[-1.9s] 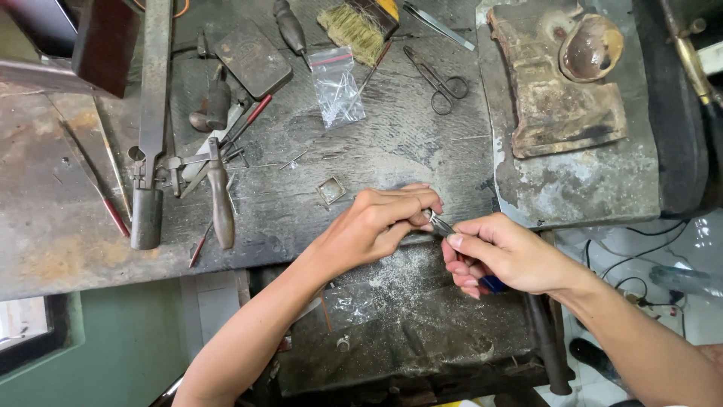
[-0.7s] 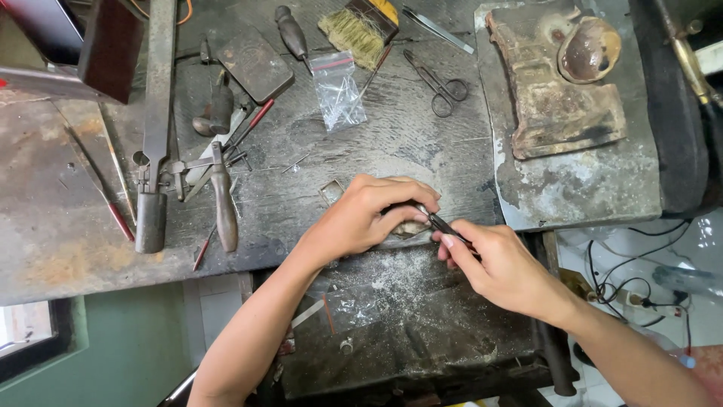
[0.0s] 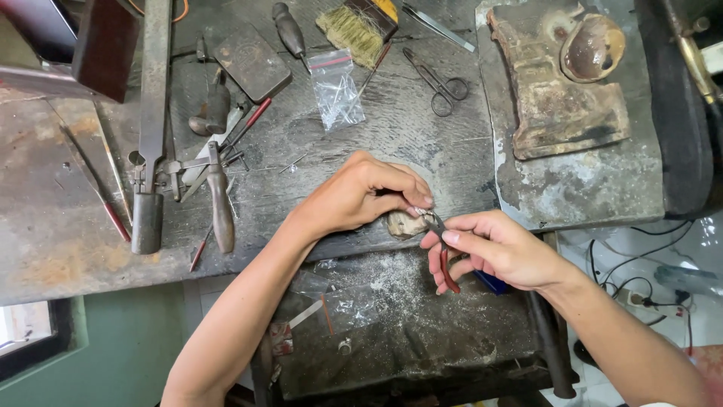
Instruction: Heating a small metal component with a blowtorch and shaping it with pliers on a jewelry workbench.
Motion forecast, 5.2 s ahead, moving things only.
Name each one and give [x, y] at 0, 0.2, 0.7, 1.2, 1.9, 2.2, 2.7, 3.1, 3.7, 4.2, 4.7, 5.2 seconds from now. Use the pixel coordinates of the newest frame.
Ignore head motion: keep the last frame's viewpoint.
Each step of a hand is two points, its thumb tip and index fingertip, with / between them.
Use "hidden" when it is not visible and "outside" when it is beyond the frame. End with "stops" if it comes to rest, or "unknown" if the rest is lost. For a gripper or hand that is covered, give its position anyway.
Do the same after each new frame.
left hand: [419, 211]/[425, 213] [422, 213]/[425, 213] [422, 212]/[424, 214] [422, 208]/[425, 212] [421, 206]/[422, 211] [421, 206]/[420, 212] [421, 205]/[417, 213] [421, 203]/[420, 212] [421, 206]/[423, 212] [429, 206]/[439, 203] [427, 205]/[440, 199] [427, 206]/[435, 199]
right hand: [445, 236]/[423, 251] [446, 239]/[424, 252] [444, 235]/[427, 253] [439, 233]/[434, 259] [439, 231]/[437, 261] [441, 231]/[438, 260] [438, 231]/[433, 258] [437, 233]/[433, 262] [441, 236]/[432, 259] [449, 243]/[422, 249] [443, 234]/[419, 243] [439, 228]/[430, 254]

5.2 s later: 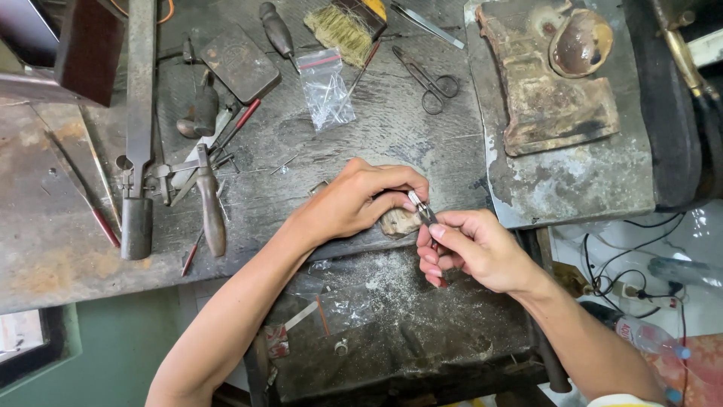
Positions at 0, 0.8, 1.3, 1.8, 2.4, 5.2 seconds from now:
left hand: [418, 204]/[426, 197] [416, 201]/[428, 199] [416, 201]/[428, 197] [417, 201]/[429, 195] [423, 207]/[424, 197] [440, 218]/[444, 203]
right hand: [431, 227]/[423, 252] [429, 229]/[430, 259] [429, 228]/[423, 252] [435, 232]/[418, 246] [436, 229]/[411, 235] unknown

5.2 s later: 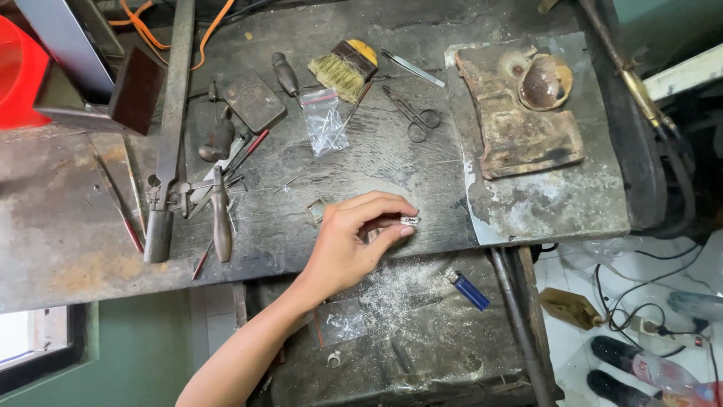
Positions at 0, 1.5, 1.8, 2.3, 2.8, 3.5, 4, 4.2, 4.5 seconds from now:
small silver metal component: [410, 220] [505, 168] stops
brass blowtorch: [636, 88] [636, 88] [629, 90] [632, 227] [555, 311] [570, 313] [551, 299] stops
blue lighter: [468, 291] [468, 291] [468, 291] [468, 291] [468, 291] [606, 253] [567, 217] [568, 211] [560, 201]
left hand: [411, 229]/[414, 216] [404, 305]/[405, 282] [413, 323]/[417, 305] [572, 383]/[567, 304] [556, 354]/[563, 367] [575, 369]/[544, 320] [564, 356]/[572, 345] [557, 341]/[577, 370] [566, 356]/[577, 356]

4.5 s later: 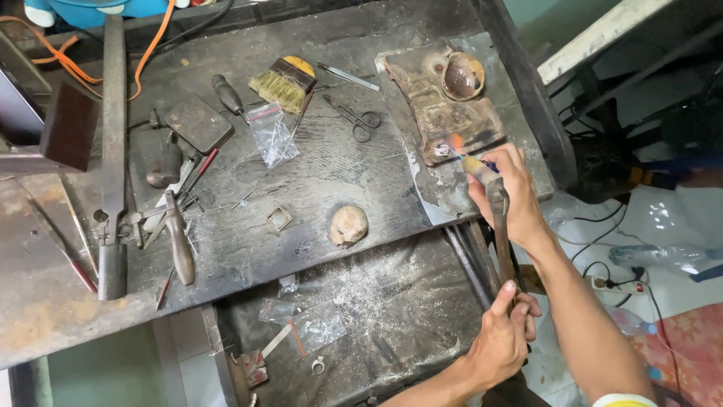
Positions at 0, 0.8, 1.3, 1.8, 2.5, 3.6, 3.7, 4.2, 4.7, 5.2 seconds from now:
brass blowtorch: [504, 254] [495, 247] [493, 238] [493, 235] [496, 236] [496, 237] [494, 237] [503, 239] [494, 238] [497, 235]
blue lighter: [489, 167] [466, 256] [415, 290] stops
left hand: [520, 304]/[530, 302] [520, 302]/[503, 275] [519, 300]/[502, 271] [517, 297]/[503, 268] [521, 300]/[505, 272] [529, 302]/[490, 269] [531, 306]/[488, 270] [499, 360]/[495, 304] [291, 179]/[285, 162] [261, 176]/[257, 167]
right hand: [471, 178]/[482, 168] [479, 262]/[464, 239] [513, 238]/[514, 219] [505, 224]/[500, 204] [492, 226]/[493, 209] [506, 292]/[513, 266] [503, 289]/[511, 269] [506, 282]/[529, 257] [510, 279]/[515, 274] [510, 277]/[518, 271]

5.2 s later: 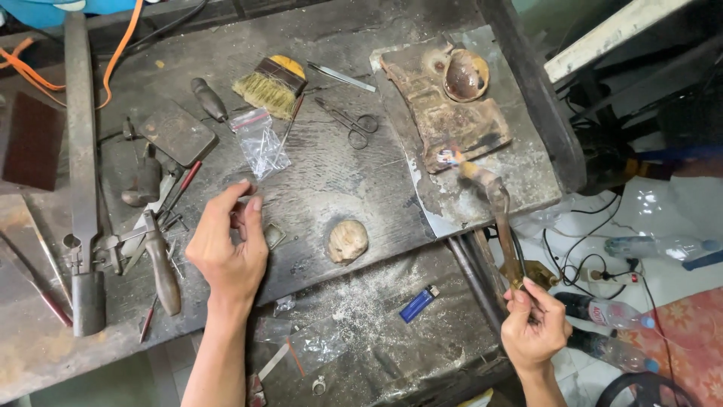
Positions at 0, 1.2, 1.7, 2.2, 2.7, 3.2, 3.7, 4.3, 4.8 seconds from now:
left hand: [251, 198]/[246, 187] [243, 201]/[248, 201] [244, 205]/[252, 221] [247, 204]/[253, 225] [248, 206]/[256, 222] stops

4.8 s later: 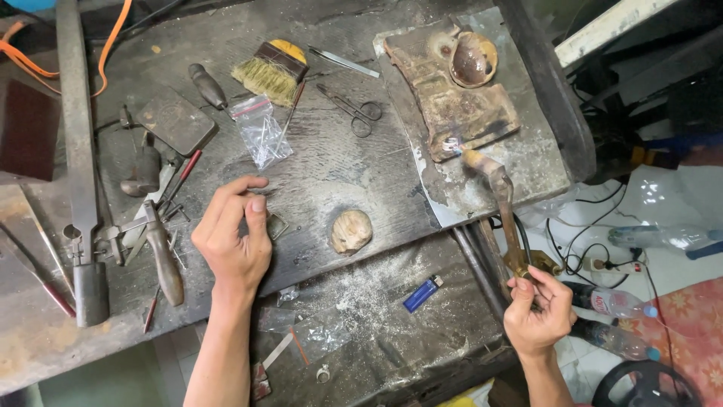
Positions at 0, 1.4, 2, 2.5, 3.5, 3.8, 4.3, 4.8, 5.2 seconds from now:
left hand: [254, 197]/[262, 212] [273, 204]/[281, 206] stops

